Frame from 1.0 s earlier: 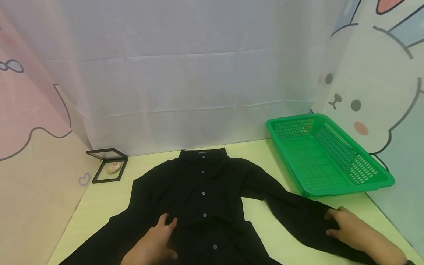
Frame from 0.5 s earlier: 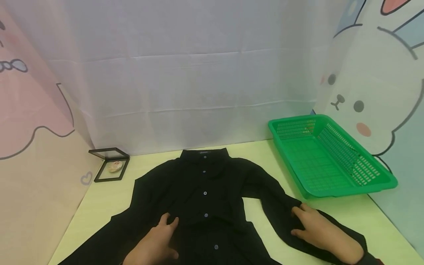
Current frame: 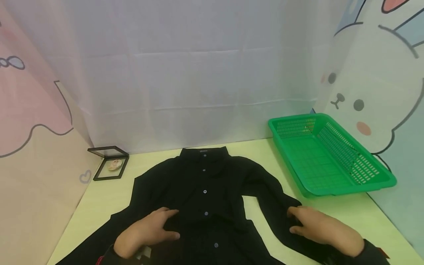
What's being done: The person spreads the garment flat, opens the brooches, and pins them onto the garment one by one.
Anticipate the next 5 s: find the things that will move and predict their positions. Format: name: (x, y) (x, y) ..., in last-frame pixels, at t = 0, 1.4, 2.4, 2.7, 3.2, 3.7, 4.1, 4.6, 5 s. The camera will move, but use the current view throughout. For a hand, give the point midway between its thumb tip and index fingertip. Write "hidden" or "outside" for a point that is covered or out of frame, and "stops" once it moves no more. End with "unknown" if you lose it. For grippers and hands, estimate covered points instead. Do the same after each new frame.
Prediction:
black button-up shirt: (206, 208) (207, 208) (213, 204) (214, 204) (214, 204) (214, 204) (214, 203) (217, 196) (217, 191)
left hand: (178, 224) (186, 184) (190, 170) (186, 158) (186, 150) (186, 146) (184, 144) (183, 133) (184, 132)
right hand: (287, 224) (215, 174) (220, 162) (224, 155) (221, 144) (222, 145) (222, 136) (226, 126) (228, 124)

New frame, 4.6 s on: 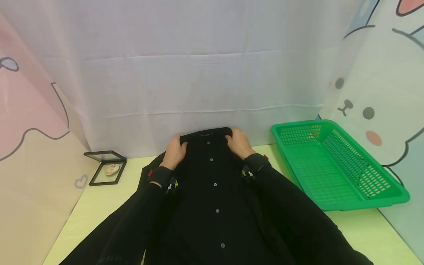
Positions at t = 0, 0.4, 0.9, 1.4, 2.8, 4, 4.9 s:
left hand: (182, 138) (183, 136) (180, 136) (178, 135) (169, 136) (181, 137) (168, 131)
right hand: (227, 131) (229, 129) (228, 136) (230, 137) (235, 146) (246, 129) (234, 144)

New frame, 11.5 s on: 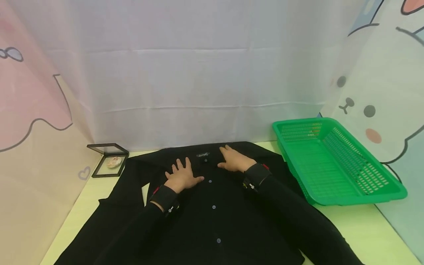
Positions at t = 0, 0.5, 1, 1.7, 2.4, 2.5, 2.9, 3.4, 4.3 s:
black button-up shirt: (214, 208) (214, 207) (214, 207) (214, 207) (214, 207) (214, 207) (212, 215) (212, 216) hidden
left hand: (195, 167) (187, 155) (190, 153) (192, 154) (192, 215) (189, 219) (183, 232) (133, 220) unknown
right hand: (219, 156) (226, 154) (235, 153) (230, 144) (233, 212) (236, 223) (236, 243) stops

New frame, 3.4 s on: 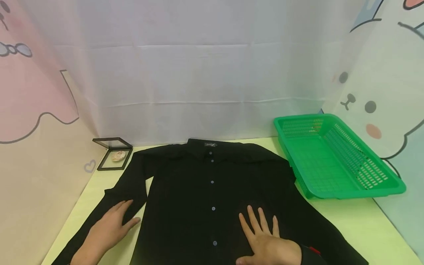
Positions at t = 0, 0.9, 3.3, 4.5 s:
right hand: (236, 236) (238, 235) (258, 229) (301, 229)

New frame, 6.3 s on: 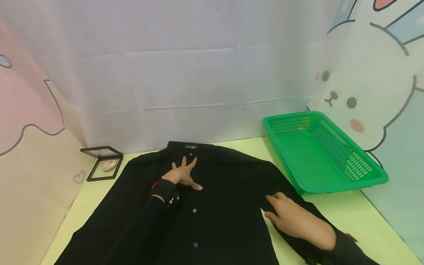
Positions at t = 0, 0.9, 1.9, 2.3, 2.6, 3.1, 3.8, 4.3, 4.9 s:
right hand: (263, 205) (234, 155) (262, 201) (265, 230) (263, 229) (264, 211) (269, 223) (269, 222) (241, 186)

